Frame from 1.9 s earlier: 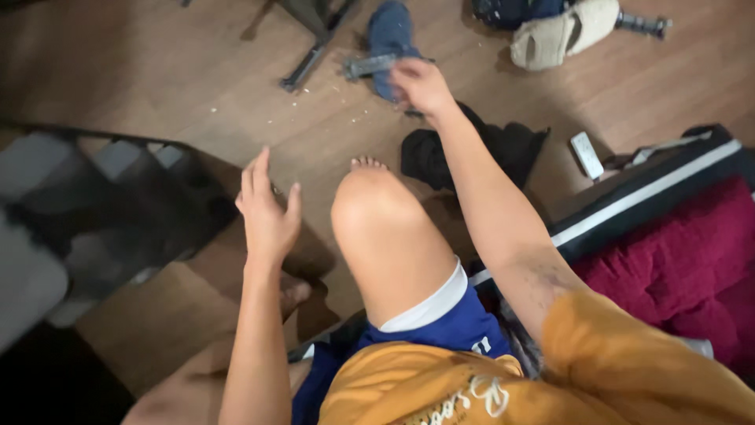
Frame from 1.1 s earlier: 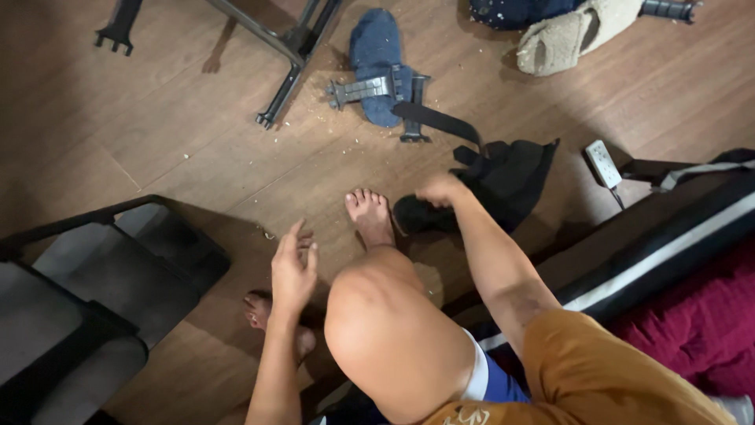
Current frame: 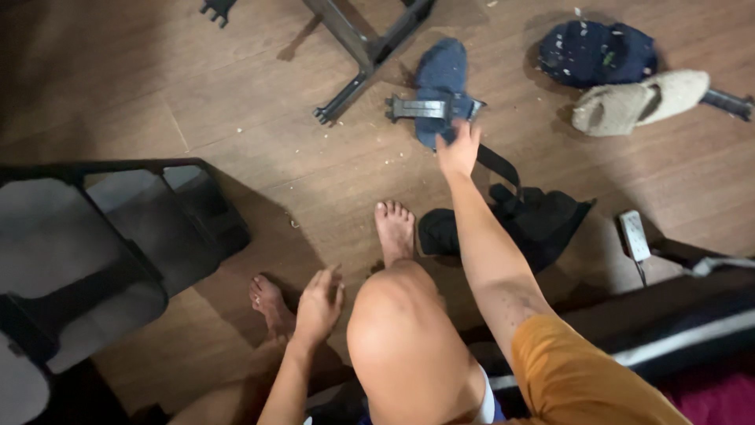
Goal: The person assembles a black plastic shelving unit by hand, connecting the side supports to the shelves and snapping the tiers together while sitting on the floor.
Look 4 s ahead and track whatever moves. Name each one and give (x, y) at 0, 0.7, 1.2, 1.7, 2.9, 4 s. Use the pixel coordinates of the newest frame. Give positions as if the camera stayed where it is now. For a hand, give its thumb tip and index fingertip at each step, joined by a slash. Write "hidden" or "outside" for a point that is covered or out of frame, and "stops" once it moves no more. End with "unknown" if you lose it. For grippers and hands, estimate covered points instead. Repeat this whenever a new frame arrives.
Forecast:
black plastic side support: (421, 109) (326, 290) outside outside outside outside
left hand: (340, 285)/(337, 262) (309, 227)/(322, 199) (251, 340)/(235, 321) (258, 357)/(239, 346) (226, 350)/(199, 353) (254, 305)/(236, 301)
right hand: (439, 139)/(457, 128) (438, 193)/(430, 196) (348, 361)/(317, 352) (279, 329)/(276, 321) (252, 330)/(256, 319) (265, 320)/(290, 297)

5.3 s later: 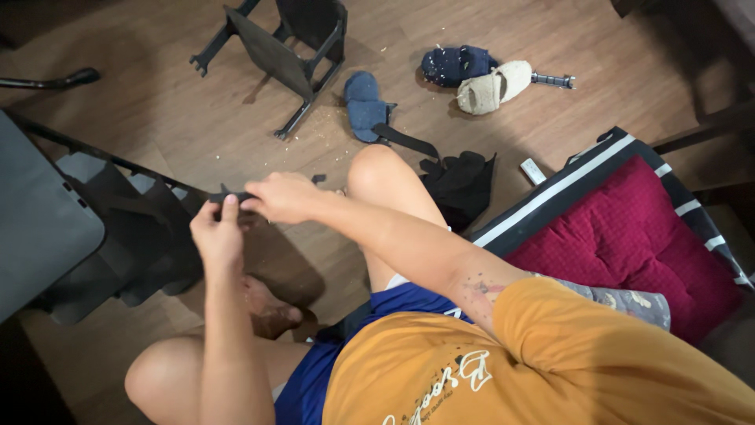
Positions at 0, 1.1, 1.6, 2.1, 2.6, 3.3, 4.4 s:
black plastic side support: (250, 198) (231, 203) (229, 207) (241, 212) (257, 199) (225, 186) (234, 257)
left hand: (228, 195)/(234, 200) (245, 199)/(230, 202) (241, 199)/(228, 207) (255, 204)/(243, 214) (236, 226)/(219, 217) (176, 219)/(180, 205) (159, 248)/(190, 247)
right hand: (245, 205)/(257, 197) (241, 196)/(257, 193) (241, 184)/(248, 179) (237, 201)/(245, 189) (259, 159)/(265, 160) (251, 139)/(249, 149) (235, 263)/(226, 262)

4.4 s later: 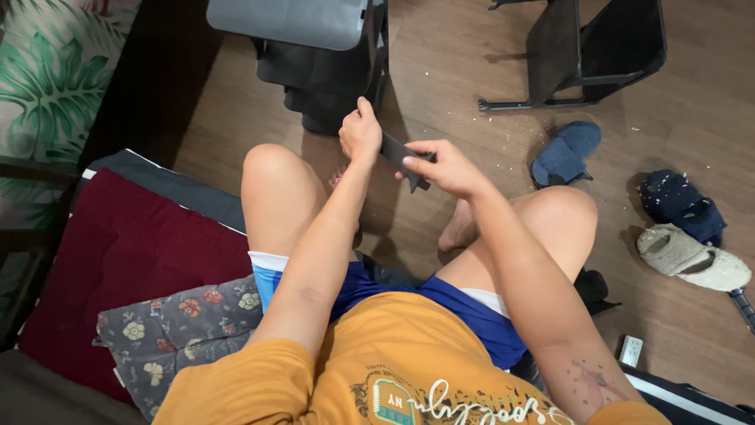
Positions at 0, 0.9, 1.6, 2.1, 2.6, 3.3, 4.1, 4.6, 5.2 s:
black plastic side support: (398, 153) (411, 148) (408, 101) (389, 99) (382, 98) (375, 100) (388, 119) (384, 106) (377, 118)
tall black plastic shelving unit: (304, 41) (304, 41) (306, 15) (300, 13) (306, 16) (318, 11) (326, 14) (299, 21) (302, 28)
left hand: (360, 97)/(369, 116) (382, 103)/(387, 122) (350, 97)/(351, 104) (336, 103)/(336, 106) (337, 107)/(338, 108) (350, 102)/(350, 106) (367, 113)/(364, 111) (377, 162)/(373, 131) (373, 152)/(376, 126)
right hand: (408, 159)/(399, 151) (425, 162)/(418, 146) (410, 97)/(410, 97) (380, 93)/(382, 94) (375, 90)/(375, 92) (375, 83)/(376, 87) (389, 128)/(393, 118) (383, 113)/(392, 102) (380, 112)/(390, 98)

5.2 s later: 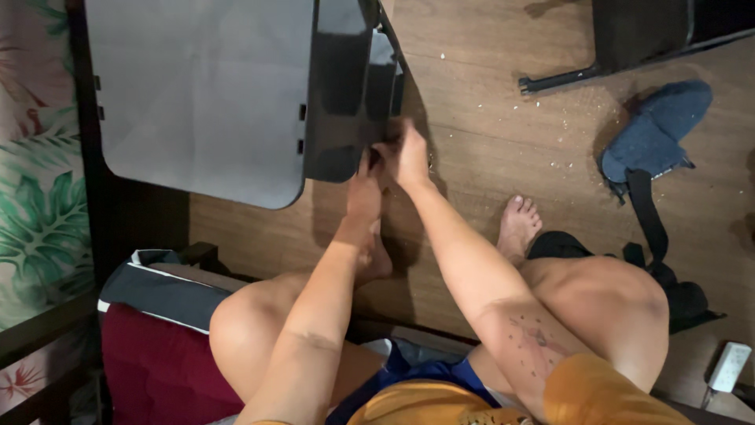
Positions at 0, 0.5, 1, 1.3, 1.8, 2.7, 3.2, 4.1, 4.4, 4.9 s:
tall black plastic shelving unit: (236, 92) (227, 99) (234, 96) (231, 94) (201, 88) (204, 91) (207, 92) (222, 105) (237, 85) (237, 90)
left hand: (386, 188)/(383, 154) (381, 188)/(375, 159) (384, 186)/(378, 157) (381, 157)/(365, 149) (375, 133)/(373, 163) (374, 132)/(371, 164) (373, 124)/(376, 150) (381, 135)/(380, 160) (398, 158)/(379, 147) (400, 138)/(394, 130)
right hand: (381, 145)/(390, 122) (378, 155)/(386, 146) (384, 157)/(393, 155) (386, 157)/(390, 151) (382, 147)/(384, 140) (380, 144)/(371, 145) (382, 142)/(368, 150) (387, 153)/(378, 157) (407, 135)/(408, 129) (361, 45)/outside

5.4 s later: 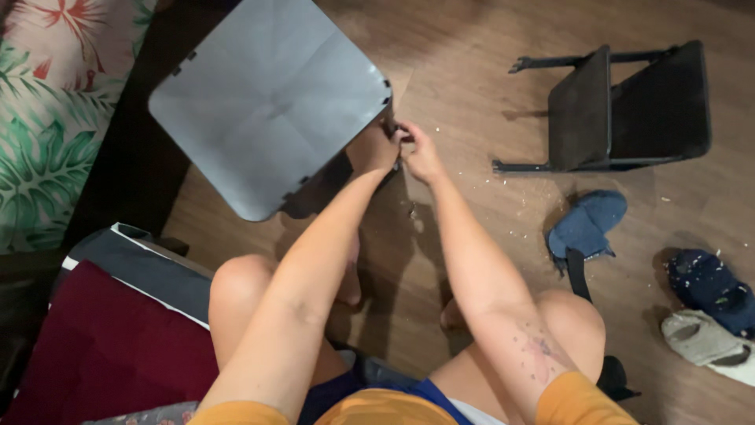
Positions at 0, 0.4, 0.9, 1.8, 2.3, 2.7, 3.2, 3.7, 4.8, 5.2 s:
tall black plastic shelving unit: (281, 116) (267, 97) (256, 102) (259, 101) (258, 109) (259, 103) (269, 104) (284, 91) (293, 92) (312, 86)
left hand: (402, 134)/(387, 120) (387, 143)/(384, 126) (376, 148)/(372, 133) (375, 158)/(373, 141) (376, 167)/(375, 145) (372, 167)/(371, 148) (372, 172)/(374, 149) (382, 174)/(376, 163) (295, 173)/(265, 174) (333, 187)/(312, 175)
right hand: (397, 146)/(396, 121) (386, 162)/(394, 139) (375, 170)/(382, 145) (371, 175)/(377, 150) (378, 166)/(371, 159) (376, 160)/(366, 163) (381, 158)/(369, 156) (383, 176)/(388, 143) (367, 162)/(379, 143) (402, 135)/(409, 117)

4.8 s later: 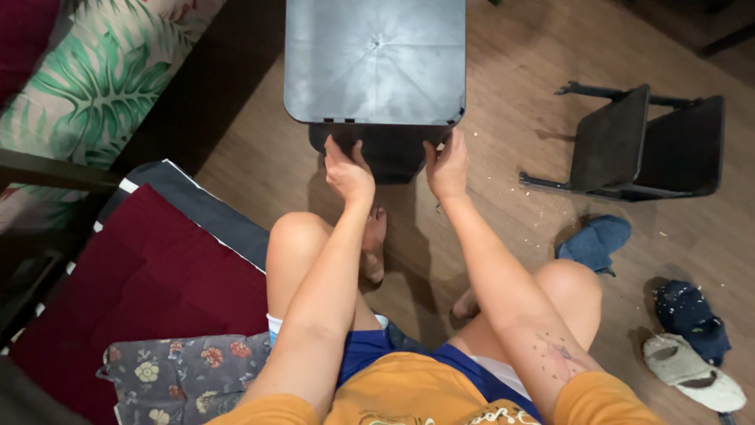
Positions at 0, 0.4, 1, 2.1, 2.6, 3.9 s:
tall black plastic shelving unit: (375, 65) (389, 65) (428, 78) (453, 85) (438, 98) (438, 98)
left hand: (356, 140)/(328, 134) (384, 161)/(368, 146) (328, 2)/outside (401, 96)/(378, 76) (394, 92)/(381, 49) (452, 111)/(442, 64)
right hand: (425, 143)/(442, 128) (457, 127)/(468, 112) (467, 101)/(523, 93) (508, 89)/(551, 58) (499, 133)/(536, 97) (463, 103)/(491, 59)

